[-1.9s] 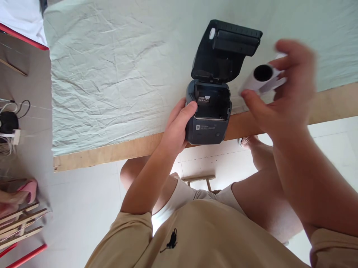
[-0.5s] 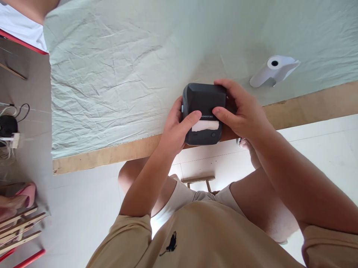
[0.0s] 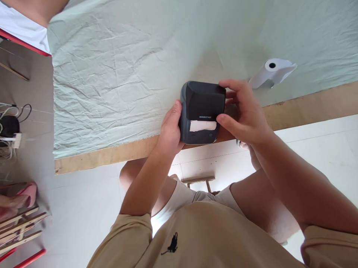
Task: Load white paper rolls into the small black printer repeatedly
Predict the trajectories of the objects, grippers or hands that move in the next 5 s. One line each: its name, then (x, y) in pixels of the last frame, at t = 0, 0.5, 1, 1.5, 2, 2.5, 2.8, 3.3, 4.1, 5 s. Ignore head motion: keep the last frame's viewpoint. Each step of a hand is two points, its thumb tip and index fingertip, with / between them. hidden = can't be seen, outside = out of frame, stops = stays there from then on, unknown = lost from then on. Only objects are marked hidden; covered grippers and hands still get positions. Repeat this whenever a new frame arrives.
small black printer: (202, 112) (203, 108) (205, 104) (207, 109) (205, 107) (206, 107) (204, 105) (206, 109) (204, 115) (204, 111)
thin white paper roll with wide black core: (202, 126) (203, 111) (211, 118) (247, 88) (240, 91) stops
thick white paper roll with narrow core: (267, 72) (267, 72) (267, 72) (267, 72) (267, 72) (230, 94) (207, 109) (208, 119) (206, 130) (204, 121)
left hand: (176, 93)/(192, 103) (185, 93)/(196, 108) (195, 99)/(201, 111) (188, 94)/(201, 106) (187, 96)/(198, 107) (196, 100)/(199, 107) (196, 101)/(197, 103) (208, 119)/(194, 95) (184, 94)/(194, 105) (182, 92)/(195, 104)
right hand: (214, 117)/(212, 84) (243, 86)/(248, 89) (214, 118)/(206, 100) (226, 98)/(238, 86) (256, 81)/(272, 48) unknown

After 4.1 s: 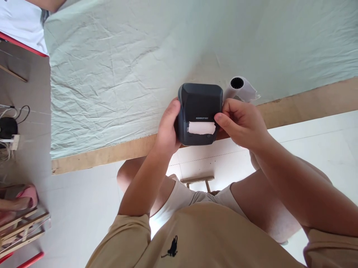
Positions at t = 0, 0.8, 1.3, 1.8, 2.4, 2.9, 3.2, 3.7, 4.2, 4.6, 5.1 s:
small black printer: (200, 113) (200, 109) (200, 106) (197, 105) (197, 105) (198, 105) (198, 105) (201, 105) stops
thin white paper roll with wide black core: (237, 87) (237, 87) (237, 87) (237, 87) (237, 87) (236, 91) (230, 97) (229, 89) (207, 95) (204, 94) (199, 107)
thick white paper roll with narrow core: (201, 128) (199, 119) (202, 115) (306, 50) (273, 68) stops
left hand: (180, 93)/(191, 104) (178, 91)/(191, 103) (191, 97)/(195, 105) (181, 93)/(189, 106) (179, 92)/(190, 105) (176, 97)/(190, 102) (180, 98)/(191, 102) (184, 97)/(193, 104) (186, 98)/(190, 109) stops
right hand: (208, 117)/(228, 123) (218, 104)/(233, 99) (206, 111)/(201, 103) (318, 24)/(278, 34) (271, 75)/(272, 50) (224, 100)/(231, 73) (224, 107)/(222, 89) (224, 101)/(231, 80) (205, 103)/(204, 97) (206, 100)/(201, 96) (207, 104)/(203, 110)

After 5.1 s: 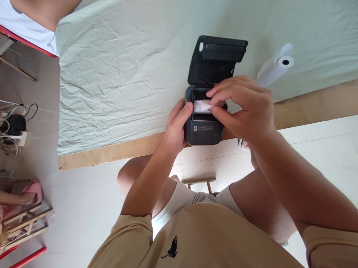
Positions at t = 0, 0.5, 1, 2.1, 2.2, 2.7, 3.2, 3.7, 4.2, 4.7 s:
small black printer: (206, 106) (207, 105) (207, 115) (203, 111) (203, 111) (207, 107) (204, 106) stops
thin white paper roll with wide black core: (205, 106) (208, 111) (209, 128) (201, 126) (202, 125) (208, 113) (264, 79) (235, 84) stops
thick white paper roll with narrow core: (278, 69) (278, 69) (278, 69) (278, 69) (278, 69) (278, 69) (278, 69) (278, 69) (274, 72) (272, 74)
left hand: (193, 96)/(197, 106) (210, 121)/(191, 86) (208, 111)/(195, 94) (178, 92)/(186, 112) (174, 89)/(190, 105) (195, 96)/(200, 108) (185, 92)/(196, 102) (185, 93)/(195, 102) (187, 94)/(197, 101) (184, 92)/(197, 100)
right hand: (212, 104)/(208, 110) (234, 100)/(237, 77) (211, 113)/(211, 85) (208, 122)/(211, 84) (208, 120)/(216, 85) (215, 102)/(215, 103) (245, 77)/(238, 72) (222, 98)/(231, 81) (258, 88)/(269, 60) (255, 90)/(264, 57)

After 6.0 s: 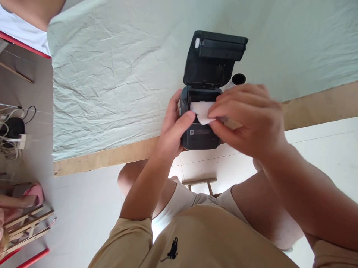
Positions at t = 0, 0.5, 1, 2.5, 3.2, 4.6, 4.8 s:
small black printer: (202, 108) (205, 109) (203, 117) (206, 110) (207, 109) stops
thin white paper roll with wide black core: (237, 81) (237, 81) (237, 81) (237, 81) (237, 81) (236, 94) (243, 88)
thick white paper roll with narrow core: (205, 112) (206, 120) (205, 134) (207, 118) (327, 61) (267, 70) (267, 70)
left hand: (193, 105)/(192, 97) (203, 129)/(188, 88) (201, 105)/(197, 102) (184, 98)/(198, 111) (183, 93)/(196, 109) stops
right hand: (212, 113)/(210, 123) (250, 99)/(265, 56) (213, 117)/(218, 88) (218, 100)/(219, 108) (321, 54)/(294, 50) (227, 105)/(224, 80) (227, 103)/(239, 75)

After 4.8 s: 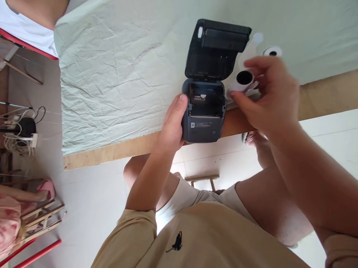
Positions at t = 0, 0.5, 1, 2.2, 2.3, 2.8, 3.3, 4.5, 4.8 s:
small black printer: (205, 102) (205, 104) (203, 101) (200, 108) (201, 105) (201, 107) (204, 100) stops
thin white paper roll with wide black core: (242, 82) (211, 96) (204, 107) (201, 119) (204, 118) (200, 119) (204, 105) (233, 82) (231, 84)
left hand: (181, 88)/(196, 103) (193, 93)/(199, 101) (203, 107)/(192, 87) (194, 92)/(195, 91) (184, 87)/(195, 87) (171, 91)/(186, 100) (191, 93)/(195, 98) (191, 93)/(194, 96) (191, 94)/(194, 96)
right hand: (227, 98)/(238, 70) (209, 99)/(196, 93) (214, 115)/(206, 112) (208, 109)/(206, 77) (208, 109)/(206, 76) (207, 118)/(213, 81) (222, 87)/(224, 91) (219, 98)/(227, 72) (262, 74)/(277, 41)

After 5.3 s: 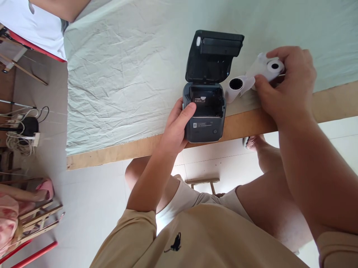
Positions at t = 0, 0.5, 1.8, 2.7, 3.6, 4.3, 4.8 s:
small black printer: (205, 103) (205, 103) (203, 102) (203, 111) (207, 110) stops
thick white paper roll with narrow core: (270, 70) (269, 72) (200, 109) (206, 126) (213, 129) stops
left hand: (194, 98)/(197, 98) (195, 97)/(198, 99) (205, 107)/(198, 102) (202, 109)/(193, 98) (208, 108)/(198, 101) (209, 99)/(202, 99) (207, 100)/(200, 98)
right hand: (258, 89)/(260, 58) (260, 89)/(263, 52) (209, 115)/(212, 122) (264, 81)/(252, 84) (241, 92)/(251, 94) (239, 97)/(243, 99) (242, 93)/(252, 93)

